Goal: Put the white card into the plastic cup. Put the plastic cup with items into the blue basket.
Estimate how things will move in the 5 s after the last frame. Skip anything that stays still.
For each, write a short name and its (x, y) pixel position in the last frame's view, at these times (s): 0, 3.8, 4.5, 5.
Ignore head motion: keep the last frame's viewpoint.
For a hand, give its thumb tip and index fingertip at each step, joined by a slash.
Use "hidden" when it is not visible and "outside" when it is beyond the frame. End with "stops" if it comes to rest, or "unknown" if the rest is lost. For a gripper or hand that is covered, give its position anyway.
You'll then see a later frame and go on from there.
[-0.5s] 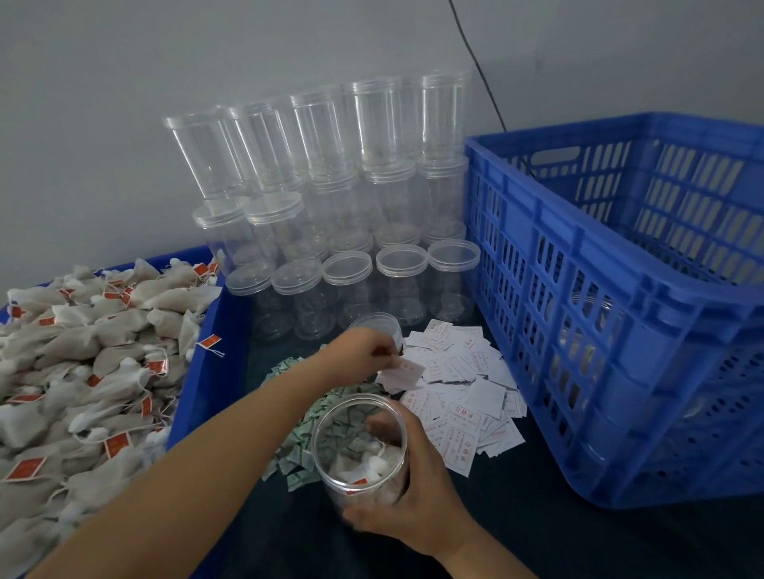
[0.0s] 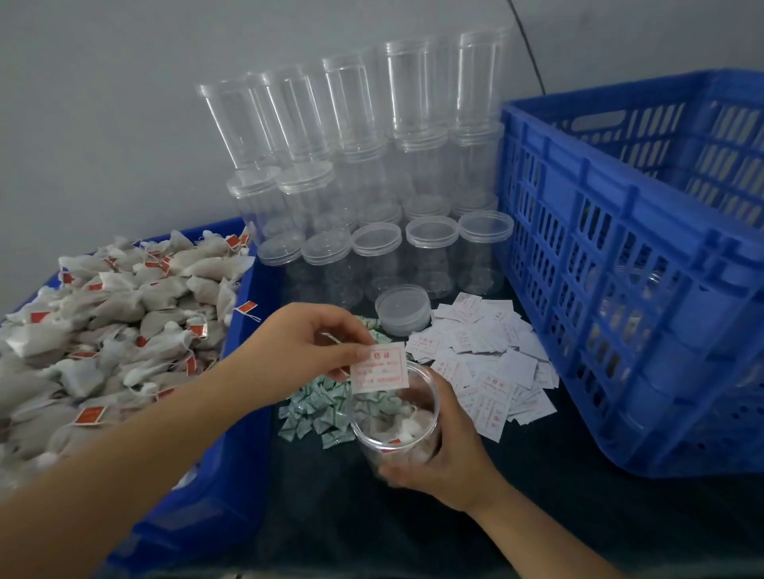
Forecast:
left hand: (371, 351)/(378, 347) (382, 354)/(377, 366) (378, 344)/(369, 357) (379, 343)/(373, 353)
right hand: (374, 461)/(402, 367) (593, 170)/(608, 169) (454, 246)/(472, 209) (463, 243)/(482, 213)

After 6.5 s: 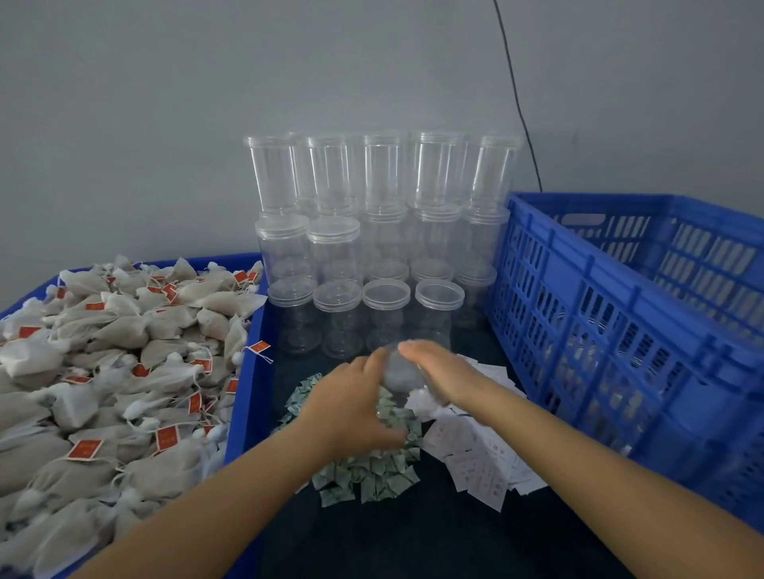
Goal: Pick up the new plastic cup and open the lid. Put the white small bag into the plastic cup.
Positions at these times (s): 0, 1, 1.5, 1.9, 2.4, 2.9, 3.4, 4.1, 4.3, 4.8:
clear plastic cup: (405, 377) (398, 362) (404, 364) (356, 329) (349, 318) (366, 345) (316, 450) (294, 496) stops
clear round screw lid: (430, 376) (442, 376) (459, 331) (437, 329) (406, 353) (403, 360) stops
small white tea bag: hidden hidden hidden hidden hidden hidden hidden (169, 365) (179, 366) (214, 351)
left hand: (407, 426)/(392, 343) (387, 377)/(419, 350) (407, 409)/(395, 348) (378, 354)/(342, 307) (373, 351)/(331, 305) (388, 376)/(348, 327) (243, 357)/(240, 314) (174, 375)/(176, 369) (163, 367)/(164, 376) (208, 335)/(210, 333)
right hand: (396, 344)/(394, 352) (431, 320)/(408, 388) (450, 321)/(427, 297) (421, 326)/(445, 307) (391, 364)/(421, 338) (377, 335)/(405, 297) (306, 478)/(326, 383) (269, 550)/(297, 435) (267, 548)/(299, 432) (262, 549)/(297, 432)

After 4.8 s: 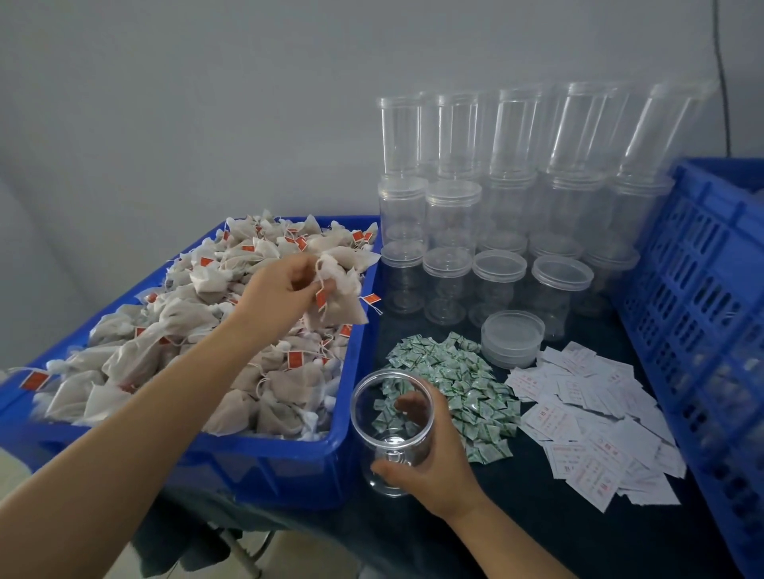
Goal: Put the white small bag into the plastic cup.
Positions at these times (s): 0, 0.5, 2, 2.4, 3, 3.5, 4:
small white tea bag: (338, 293) (396, 391) (393, 465) stops
small white tea bag: (298, 382) (298, 382) (298, 382) (299, 382) (299, 379) (316, 332) (394, 365)
left hand: (335, 278)/(336, 277) (402, 373)/(408, 372) (403, 378)/(425, 379) (293, 385)/(327, 359) (294, 396)/(303, 369) (316, 340)/(326, 322) (389, 366)/(394, 351)

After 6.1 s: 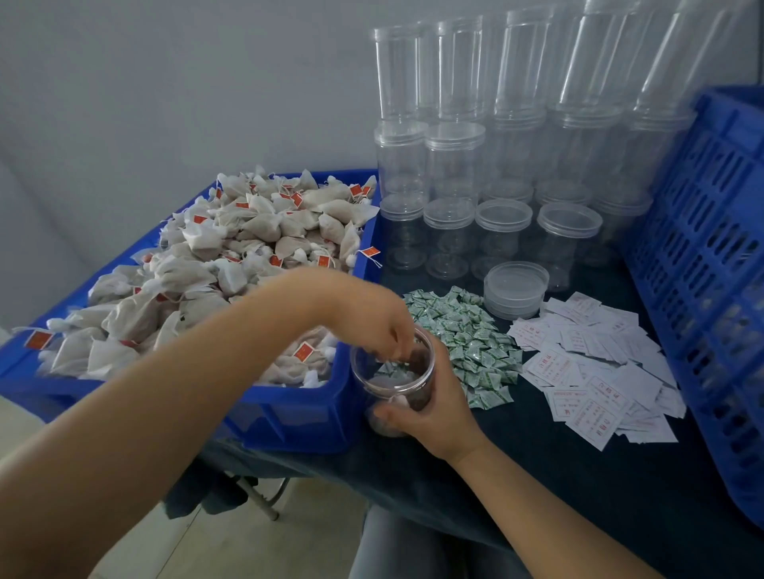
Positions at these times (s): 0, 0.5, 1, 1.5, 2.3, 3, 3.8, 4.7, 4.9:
small white tea bag: hidden (311, 327) (312, 327) (316, 316) (390, 311) (403, 375) hidden (387, 378) (388, 377)
left hand: (398, 347)/(405, 359) (328, 327)/(327, 325) (327, 330)/(328, 323) (321, 312)/(320, 309) (385, 309)/(418, 272) (417, 360)/(423, 360) (397, 392)/(408, 374) (338, 317)/(351, 316) (341, 334)/(346, 316)

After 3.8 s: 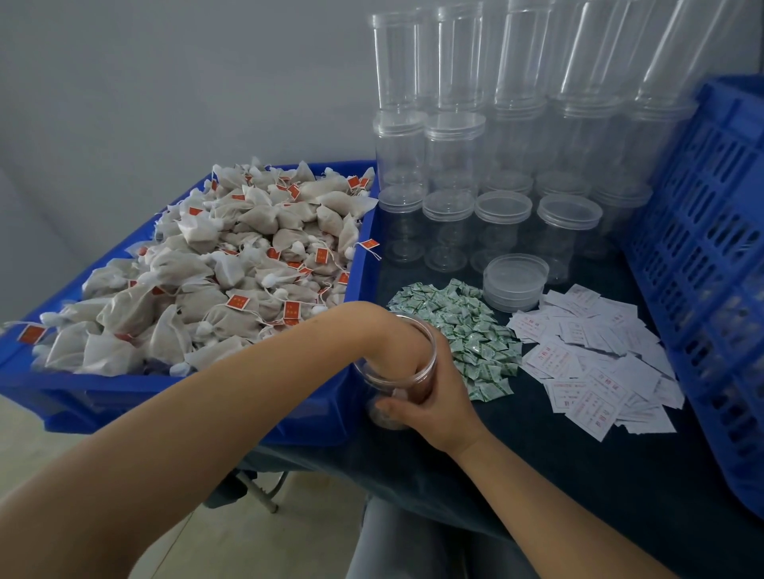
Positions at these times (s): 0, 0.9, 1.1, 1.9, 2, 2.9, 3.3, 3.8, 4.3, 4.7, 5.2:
small white tea bag: hidden hidden (324, 322) (324, 316) (322, 308) (380, 305) (396, 335) (392, 358) (392, 369) stops
left hand: (397, 385)/(408, 367) (338, 309)/(351, 308) (340, 326)/(345, 309) (331, 311)/(327, 320) (333, 308)/(325, 309) (371, 292)/(392, 288) (392, 325)/(406, 321) (393, 340)/(396, 328) (386, 346)/(396, 353) (388, 367)/(393, 357) unknown

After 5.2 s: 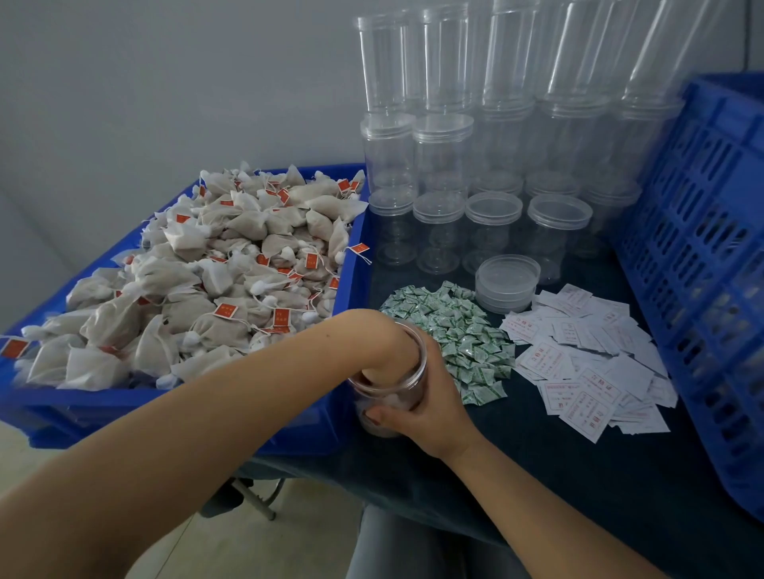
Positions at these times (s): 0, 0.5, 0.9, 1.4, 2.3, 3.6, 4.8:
small white tea bag: hidden hidden hidden (294, 296) (301, 262) (389, 364) (388, 379)

